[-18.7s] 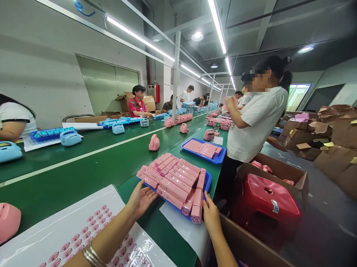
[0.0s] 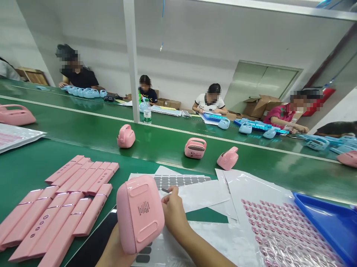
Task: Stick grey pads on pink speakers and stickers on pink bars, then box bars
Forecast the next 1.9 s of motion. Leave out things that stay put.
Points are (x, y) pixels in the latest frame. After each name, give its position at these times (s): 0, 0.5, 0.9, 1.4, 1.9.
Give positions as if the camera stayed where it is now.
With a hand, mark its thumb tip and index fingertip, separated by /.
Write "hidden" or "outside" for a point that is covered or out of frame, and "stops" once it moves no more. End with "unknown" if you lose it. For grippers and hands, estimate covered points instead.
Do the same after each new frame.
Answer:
grey pad: (166, 191) (194, 183) (193, 186) (192, 188) (192, 191)
right hand: (162, 205)/(165, 190) (182, 198)/(198, 184) (182, 203)/(196, 189) (181, 204)/(194, 190) (182, 203)/(192, 194)

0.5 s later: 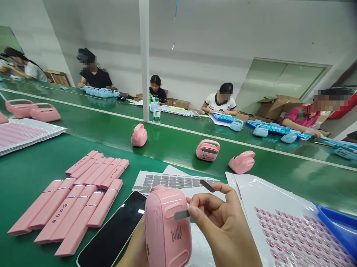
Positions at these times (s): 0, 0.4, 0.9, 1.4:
grey pad: (207, 185) (206, 189) (204, 191) (204, 194)
right hand: (194, 200)/(210, 188) (194, 206)/(208, 192) (193, 207)/(206, 194) (194, 206)/(204, 197)

